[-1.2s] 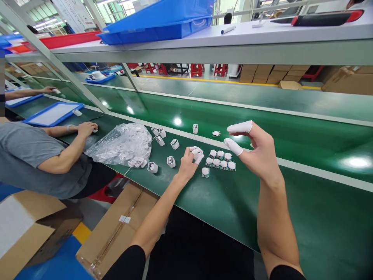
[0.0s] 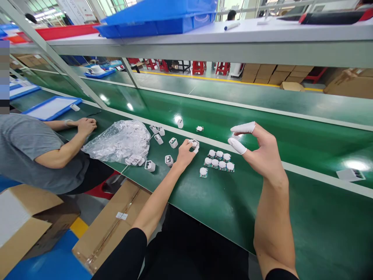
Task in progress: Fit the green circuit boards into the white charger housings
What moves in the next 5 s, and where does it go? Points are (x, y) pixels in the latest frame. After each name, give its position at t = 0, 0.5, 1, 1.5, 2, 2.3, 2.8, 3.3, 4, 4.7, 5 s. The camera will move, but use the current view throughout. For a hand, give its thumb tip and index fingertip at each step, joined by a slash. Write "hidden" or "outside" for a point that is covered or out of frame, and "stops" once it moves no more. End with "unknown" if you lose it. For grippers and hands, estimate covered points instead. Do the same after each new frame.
white charger housing: (194, 145) (191, 147) (185, 142) (187, 143) (197, 150) (204, 151) (279, 192) (238, 161) (214, 127) (228, 126) (228, 126)
white charger housing: (271, 149) (271, 149) (271, 149) (244, 140) (219, 132) (255, 161) (255, 168) (250, 166) (252, 162) (255, 160) (255, 166)
green circuit board: (200, 128) (200, 128) (186, 124) (211, 130) (216, 126) (255, 158) (259, 167) (258, 167) (257, 167) (265, 170) (275, 170)
left hand: (196, 146)/(195, 148) (198, 149)/(199, 149) (199, 150)/(200, 150) (200, 148)/(200, 148) (200, 147)/(197, 148) (197, 142)/(198, 144) (223, 158)/(231, 158) (229, 146)/(226, 149) (218, 134)/(212, 121) (242, 168)/(250, 161) (245, 176)/(252, 164)
right hand: (230, 140)/(232, 134) (203, 130)/(205, 129) (187, 126)/(189, 122) (210, 133)/(214, 130) (209, 131)/(213, 128) (245, 156)/(248, 152) (249, 166)/(251, 162) (249, 166)/(252, 163) (247, 166)/(250, 160) (252, 169)/(259, 169) (258, 171)/(267, 164)

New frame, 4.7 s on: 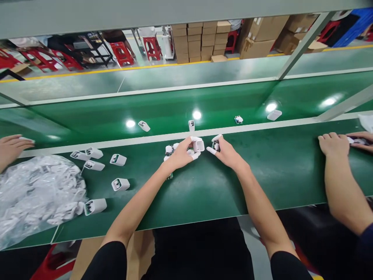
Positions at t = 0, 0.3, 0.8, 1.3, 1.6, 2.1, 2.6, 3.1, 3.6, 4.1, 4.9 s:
white charger housing: (198, 145) (203, 149) (205, 152) (204, 154) (203, 154) (204, 154) (204, 153) (204, 154) (206, 156) (196, 142) (168, 131)
green circuit board: (216, 145) (220, 144) (219, 156) (213, 158) (213, 158) (213, 158) (213, 158) (213, 159) (213, 158) hidden hidden
left hand: (199, 153)/(202, 142) (203, 160)/(205, 145) (203, 164)/(204, 147) (203, 163)/(206, 150) (203, 161)/(208, 150) (203, 160)/(211, 148) (203, 160)/(211, 147) (205, 160)/(212, 148) (209, 166)/(211, 152) (197, 141)/(195, 134) (172, 125)/(168, 129)
right hand: (208, 148)/(214, 145) (211, 149)/(216, 138) (210, 170)/(222, 150) (204, 168)/(216, 153) (204, 168)/(215, 153) (204, 168)/(215, 153) (204, 167)/(214, 153) (204, 166)/(214, 154) (203, 166)/(211, 151) (222, 152)/(219, 139) (211, 143)/(210, 143)

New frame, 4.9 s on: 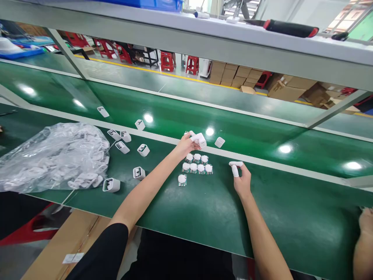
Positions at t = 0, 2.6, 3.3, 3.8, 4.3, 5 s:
white charger housing: (200, 141) (221, 164) (207, 200) (208, 139) (218, 160) (212, 158)
green circuit board: hidden (227, 156) (230, 157) (233, 157) (252, 165) (230, 167)
left hand: (204, 136)/(197, 138) (212, 160)/(228, 156) (197, 196)/(210, 193) (208, 131)/(214, 134) (217, 173)/(225, 155) (218, 171)/(224, 153)

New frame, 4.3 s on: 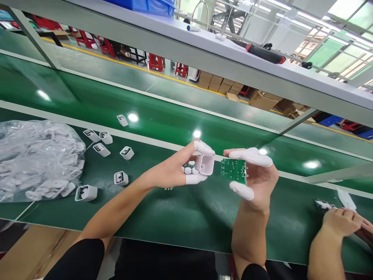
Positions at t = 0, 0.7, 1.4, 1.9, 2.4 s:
white charger housing: (205, 164) (200, 163) (199, 162) (200, 162) (193, 145)
green circuit board: (234, 170) (215, 172) (213, 173) (209, 164) hidden
left hand: (204, 177)/(211, 160) (204, 175)/(210, 159) (204, 175)/(211, 158) (205, 175)/(210, 156) (195, 140)/(191, 140)
right hand: (225, 181)/(243, 159) (207, 187)/(228, 168) (207, 186)/(224, 169) (199, 179)/(217, 152) (213, 175)/(226, 153)

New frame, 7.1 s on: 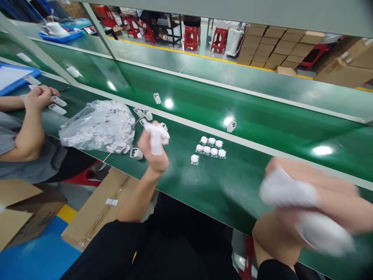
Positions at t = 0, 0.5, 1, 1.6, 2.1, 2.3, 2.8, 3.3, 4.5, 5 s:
white charger housing: hidden (156, 149) (159, 151) (169, 152) (211, 159) (228, 161) (220, 147) (213, 139) stops
green circuit board: hidden (156, 147) (159, 149) (171, 151) (211, 160) (228, 162) (223, 148) (221, 142) hidden (230, 144)
left hand: (154, 133)/(164, 141) (168, 157)/(154, 147) (163, 154)/(159, 146) (171, 157)/(167, 147) (217, 177)/(215, 146) (227, 180)/(230, 147) (225, 161)/(226, 136) (215, 153)/(226, 134) (221, 147)/(227, 138) (220, 148)/(230, 135)
right hand: (304, 204)/(279, 207) (187, 159)/(196, 158) (178, 163)/(183, 158) (176, 160)/(179, 149) (206, 168)/(220, 147) (217, 175)/(239, 148) (217, 157)/(224, 139) (214, 156)/(225, 138) (229, 146)/(229, 145) (230, 153)/(238, 149)

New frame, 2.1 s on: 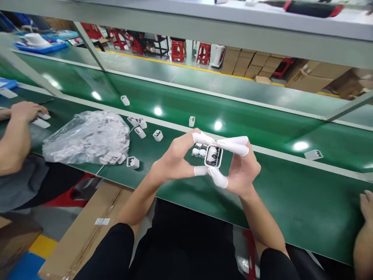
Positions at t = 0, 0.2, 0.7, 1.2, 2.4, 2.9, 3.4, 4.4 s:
white charger housing: (213, 156) (228, 155) (218, 146) (211, 140) stops
green circuit board: (213, 156) (228, 155) (221, 146) (218, 142) hidden (227, 142) (237, 143) (230, 143)
left hand: (218, 172)/(215, 145) (228, 173)/(228, 144) (223, 158)/(222, 136) (214, 152)/(222, 135) (218, 147)/(223, 138) (217, 148)/(226, 135) (216, 148)/(226, 132) (215, 150)/(229, 134)
right hand: (208, 165)/(220, 145) (219, 169)/(236, 143) (216, 156)/(221, 138) (213, 155)/(221, 139) (225, 145)/(226, 144) (227, 150)/(234, 146) (226, 161)/(259, 138) (224, 161)/(244, 138)

